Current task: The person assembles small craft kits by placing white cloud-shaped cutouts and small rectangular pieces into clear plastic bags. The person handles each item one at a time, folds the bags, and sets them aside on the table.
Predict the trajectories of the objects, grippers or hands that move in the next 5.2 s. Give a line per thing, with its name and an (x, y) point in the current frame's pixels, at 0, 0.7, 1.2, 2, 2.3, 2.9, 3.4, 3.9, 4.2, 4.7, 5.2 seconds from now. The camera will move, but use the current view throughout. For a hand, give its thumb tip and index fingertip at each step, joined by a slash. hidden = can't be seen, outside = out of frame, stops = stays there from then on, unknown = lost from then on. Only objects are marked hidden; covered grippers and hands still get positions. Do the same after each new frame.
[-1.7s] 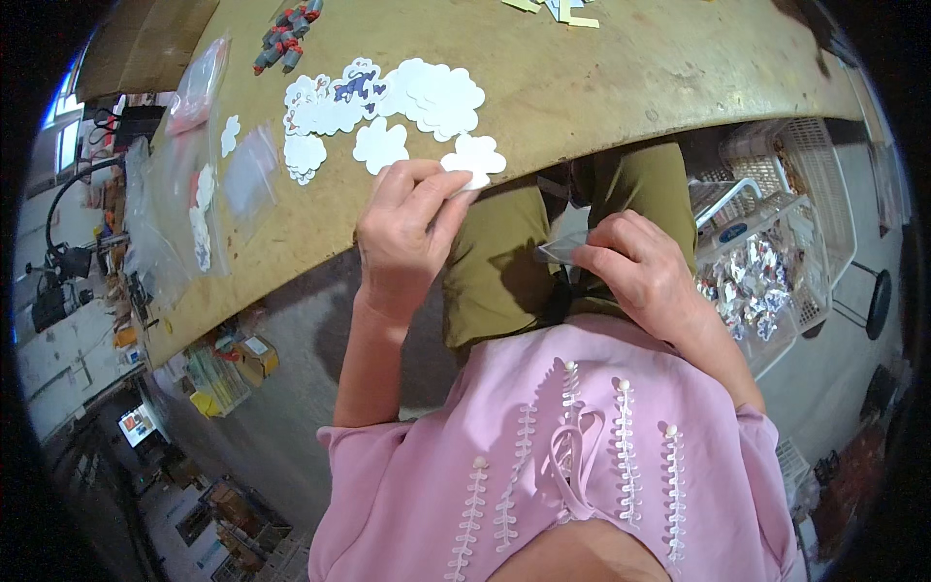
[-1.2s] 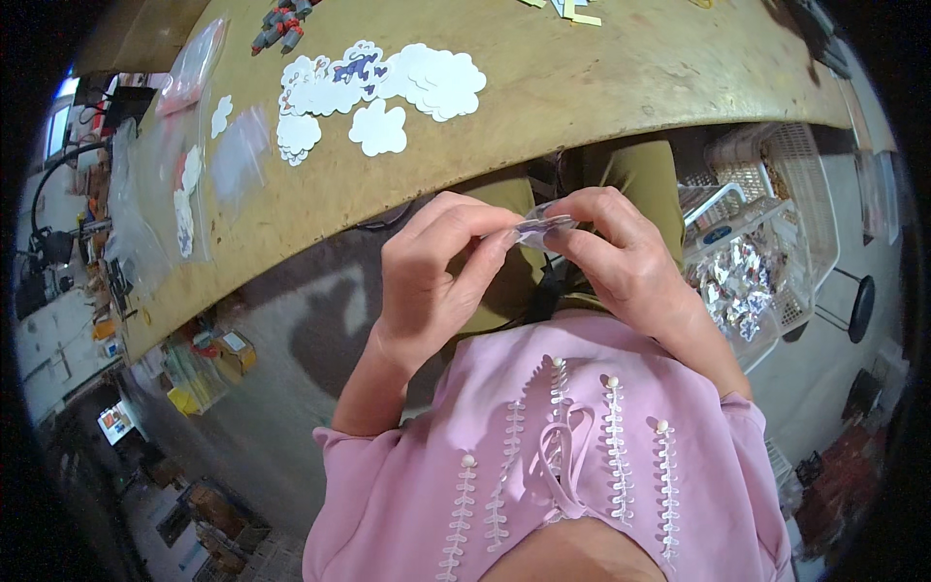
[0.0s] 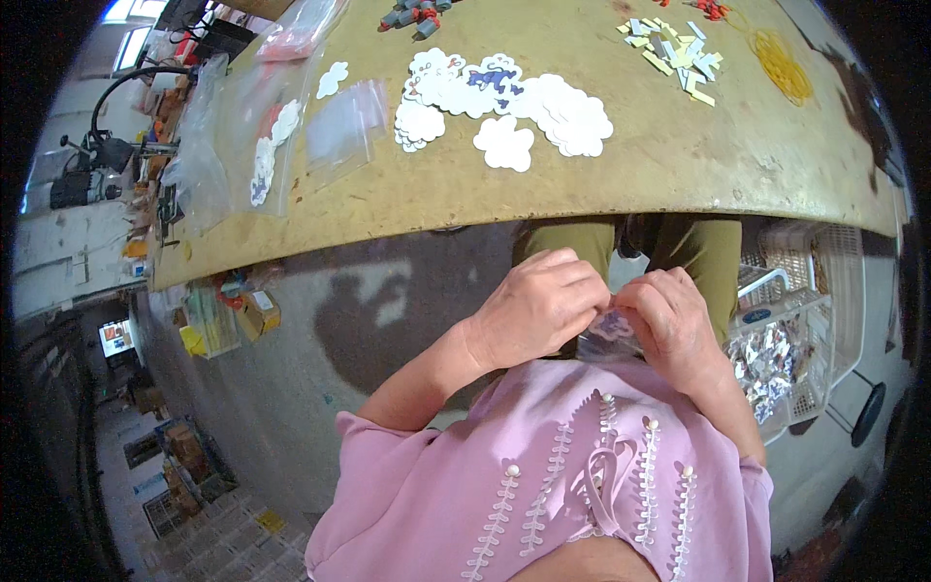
small clear zip bag: (611, 332) (615, 301) (605, 298) (604, 301) (609, 294) (604, 280) (616, 286) (624, 277) (652, 252) (664, 261) (696, 248)
cloud-shaped cutout with purple print: (611, 327) (618, 301) (608, 298) hidden hidden hidden hidden hidden hidden hidden hidden
small white cloud-shaped cutout: (420, 124) (420, 122) (421, 120) (423, 123) (426, 122) (603, 286) (619, 287) (629, 278) hidden hidden hidden
small grey motor with red tip: hidden hidden hidden hidden hidden hidden hidden (431, 27) (641, 240) (667, 258) (697, 245)
left hand: (591, 313)/(596, 303) (426, 135)/(417, 119) (421, 140)/(416, 130) (424, 139)/(410, 128) (411, 121)/(409, 117) (580, 302)/(596, 293) (473, 163)/(483, 150) (436, 38)/(431, 29) (619, 243)/(647, 223) (644, 59)/(651, 46) (611, 12)/(603, 0)
right hand: (627, 315)/(621, 300) (641, 319)/(638, 305) (638, 319)/(631, 303) (631, 321)/(626, 307) (635, 318)/(630, 300) (617, 333)/(619, 309) (638, 326)/(633, 299) (645, 317)/(644, 293) (645, 279)/(645, 257) (675, 295)/(676, 271) (705, 287)/(710, 268)

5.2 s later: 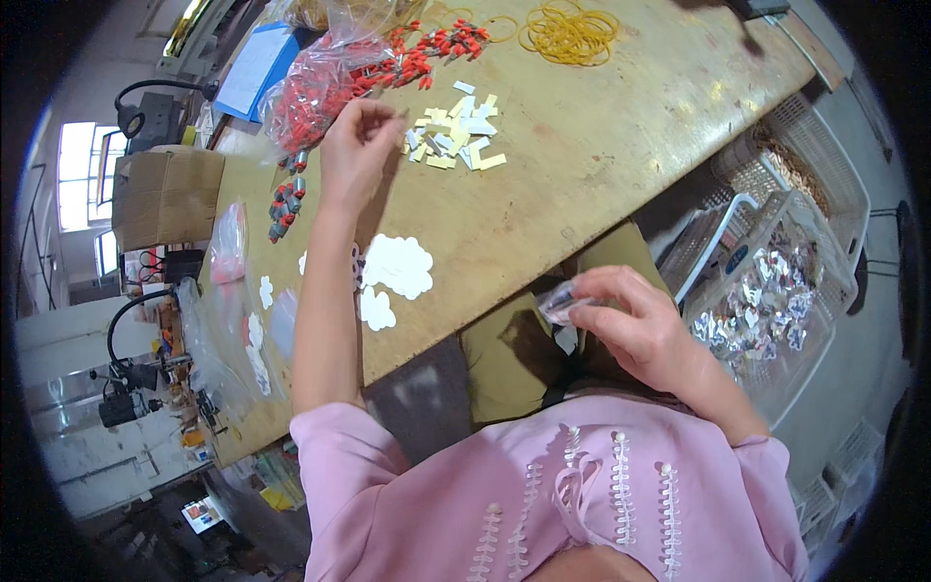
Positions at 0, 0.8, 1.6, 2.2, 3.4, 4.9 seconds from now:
small clear zip bag: (560, 303) (559, 309) (570, 299) (573, 301) (567, 302) (524, 354)
small yellow rectangular strip: (492, 162) (497, 159) (509, 221) hidden hidden hidden
left hand: (402, 124)/(392, 116) (492, 168)/(475, 159) (499, 228)/(490, 217) (524, 213)/(527, 202) (519, 173)/(515, 166) (510, 349)/(504, 348)
right hand: (592, 329)/(580, 315) (588, 333)/(575, 321) (599, 326)/(588, 311) (598, 330)/(591, 315) (594, 324)/(586, 313) (539, 357)/(540, 348)

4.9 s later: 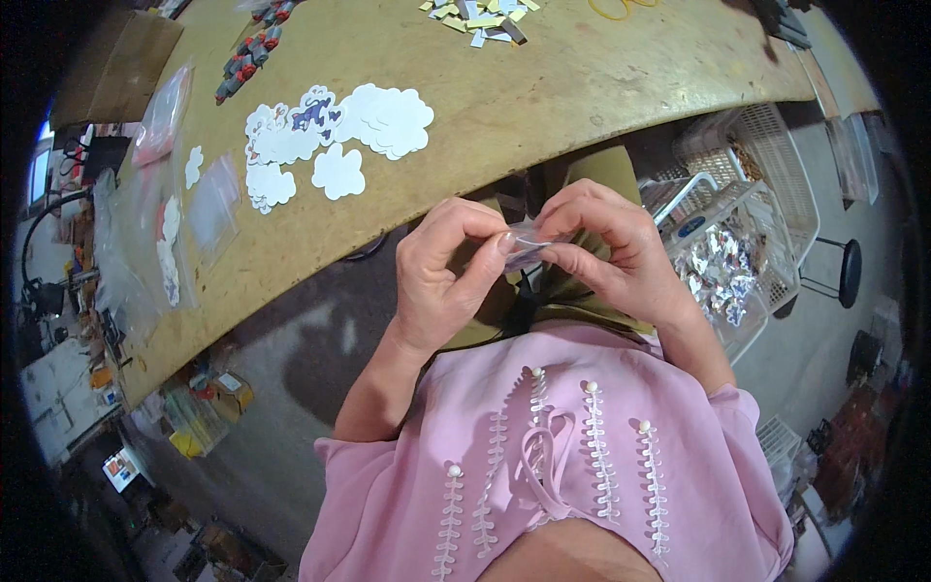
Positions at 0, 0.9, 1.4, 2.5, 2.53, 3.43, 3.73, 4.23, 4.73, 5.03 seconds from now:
small clear zip bag: hidden hidden hidden (217, 207) (216, 209) (494, 266) (505, 240) (506, 254) (503, 284) (502, 278)
pile of white cloud-shaped cutouts: (388, 119) (388, 119) (388, 119) (388, 119) (388, 119) (388, 119) (388, 119) (388, 119) (393, 121) (414, 161)
left hand: (505, 239)/(499, 236) (520, 239)/(519, 226) (531, 229)/(526, 225) (221, 216)/(214, 221) (218, 218)/(213, 223) (494, 263)/(481, 247) (475, 250)/(472, 250) (486, 287)/(481, 282) (438, 184)/(402, 111) (437, 213)/(427, 158)
right hand: (545, 248)/(548, 237) (556, 222)/(548, 216) (552, 229)/(550, 215) (739, 229)/(738, 223) (730, 223)/(729, 216) (499, 250)/(512, 265) (495, 256)/(512, 268) (521, 267)/(518, 251) (545, 295)/(528, 284) (544, 286)/(529, 276)

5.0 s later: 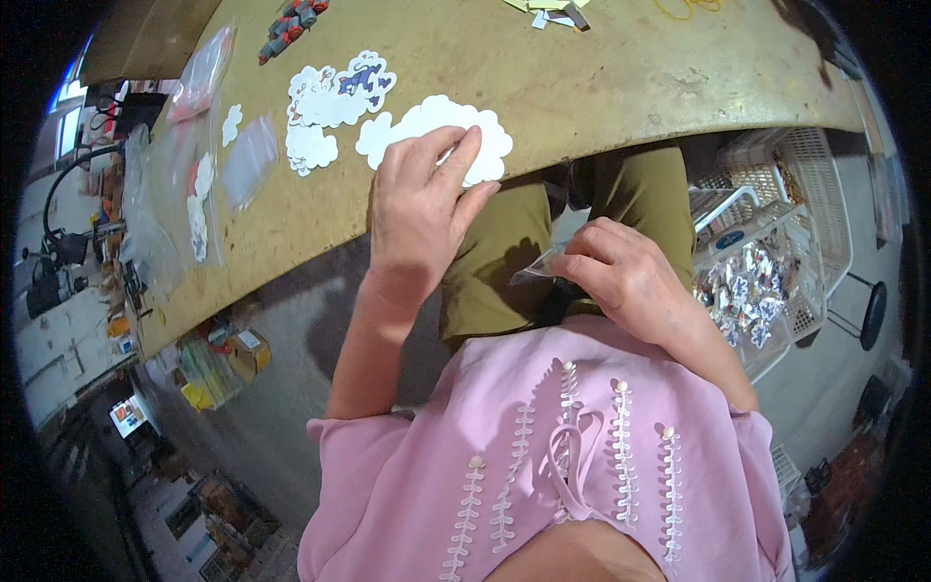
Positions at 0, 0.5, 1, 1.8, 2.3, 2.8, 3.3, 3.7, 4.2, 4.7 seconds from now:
small clear zip bag: (541, 266) (546, 234) (549, 247) (519, 263) (535, 288) (480, 270) (453, 191) (484, 263) (472, 263) (491, 249)
cloud-shaped cutout with purple print: hidden (477, 123) (529, 228) (520, 255) (536, 287) (484, 271) (457, 191) (488, 262) (478, 263) hidden
small white cloud-shaped cutout: hidden hidden hidden hidden (315, 150) (324, 155) (336, 166) (363, 204) (351, 210) (478, 250)
small white cloud-shaped cutout: hidden hidden hidden hidden hidden hidden (320, 154) (345, 186) (343, 198) (343, 198)
left hand: (481, 193)/(477, 135) (449, 145)/(455, 124) (493, 230)/(490, 218) (507, 260)/(504, 242) (521, 285)/(513, 273) (336, 162)/(322, 146) (350, 178)/(329, 156) (384, 228)/(357, 194) (345, 219)/(344, 215) (479, 275)/(488, 257)
right hand: (583, 281)/(568, 268) (585, 255)/(572, 241) (566, 258)/(545, 243) (554, 269)/(538, 262) (553, 269)/(541, 261) (520, 266)/(510, 256) (504, 184)/(490, 175) (527, 269)/(514, 259) (525, 288)/(513, 269) (529, 298)/(511, 269)

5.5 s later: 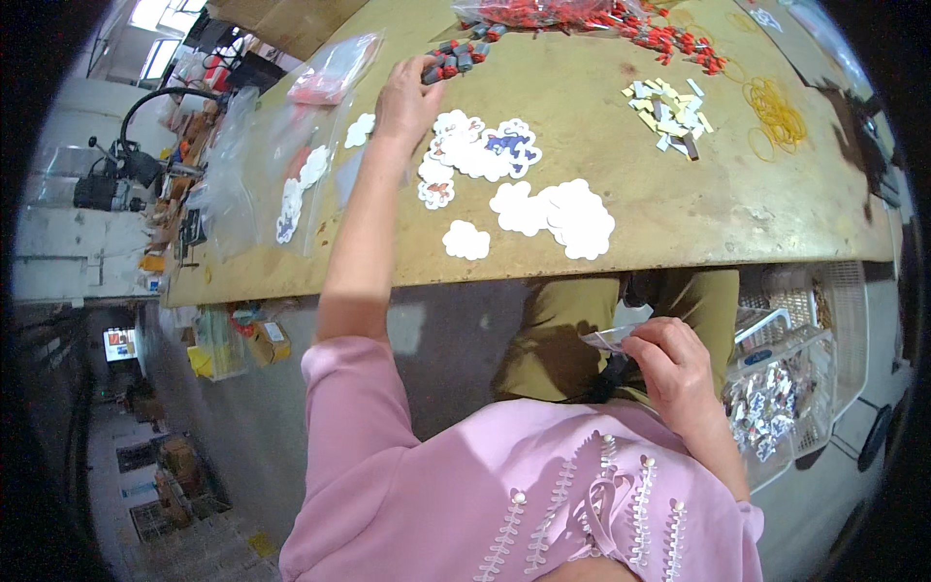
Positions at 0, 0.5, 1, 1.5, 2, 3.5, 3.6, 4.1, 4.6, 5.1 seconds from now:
small clear zip bag: (611, 340) (632, 302) (633, 316) (644, 323) (665, 316) (656, 318) (654, 318) (651, 318) (657, 318) (673, 324)
small grey motor with red tip: (431, 74) (558, 182) (633, 312) (646, 321) (670, 310) (658, 315) (656, 314) (655, 315) (660, 316) (670, 314)
small white rectangular strip: hidden hidden hidden hidden hidden (609, 98) (603, 101) (588, 118) (592, 115) (692, 315)
small white rectangular strip: hidden hidden hidden hidden hidden (613, 125) (609, 127) (593, 139) stops
left hand: (438, 82)/(429, 67) (556, 199)/(555, 167) (609, 301)/(627, 288) (609, 77)/(624, 66) (570, 74)/(569, 69) (610, 103)/(603, 124) (602, 111)/(584, 128) (583, 115)/(571, 96) (584, 123)/(575, 110) (676, 311)/(692, 300)
right hand: (637, 363)/(629, 343) (646, 341)/(648, 321) (643, 352)/(644, 334) (657, 352)/(654, 335) (677, 346)/(678, 326) (665, 349)/(666, 333) (664, 349)/(664, 333) (664, 349)/(661, 329) (668, 348)/(665, 329) (684, 347)/(690, 325)

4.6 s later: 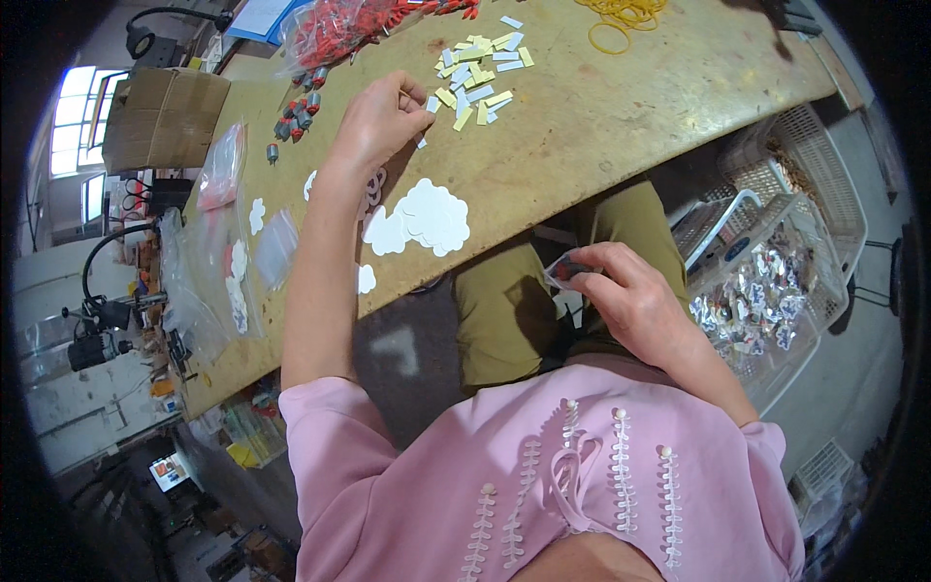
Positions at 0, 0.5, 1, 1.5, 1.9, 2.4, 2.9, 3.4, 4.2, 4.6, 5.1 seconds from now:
small clear zip bag: (566, 272) (572, 277) (583, 266) (617, 262) (613, 282) (567, 312) (555, 308) (555, 306) (561, 302) (552, 294) (569, 304)
small grey motor with red tip: (569, 269) (575, 264) (582, 259) (623, 254) hidden hidden hidden (539, 316) (543, 284) (544, 269) (566, 269)
small white rectangular strip: (432, 105) (577, 264) hidden hidden hidden hidden hidden hidden hidden hidden hidden
yellow rubber band: (610, 38) (610, 38) (610, 38) (596, 51) (633, 231) (603, 263) (575, 292) (551, 316) (546, 312) (544, 310) (560, 317)
left hand: (427, 117)/(416, 108) (557, 268)/(565, 251) (547, 159)/(553, 145) (589, 67)/(574, 59) (610, 257)/(612, 239) (533, 323)/(541, 315) (547, 325)/(538, 301) (528, 301)/(532, 302) (525, 309)/(520, 307) (544, 285)/(548, 267) (539, 282)/(553, 281)
right hand: (593, 297)/(578, 280) (598, 294)/(590, 272) (610, 303)/(606, 283) (640, 294)/(637, 272) (629, 305)/(627, 283) (583, 333)/(578, 312) (582, 323)/(575, 309) (580, 290)/(576, 277) (596, 294)/(592, 290) (596, 331)/(586, 318) (586, 275)/(579, 277)

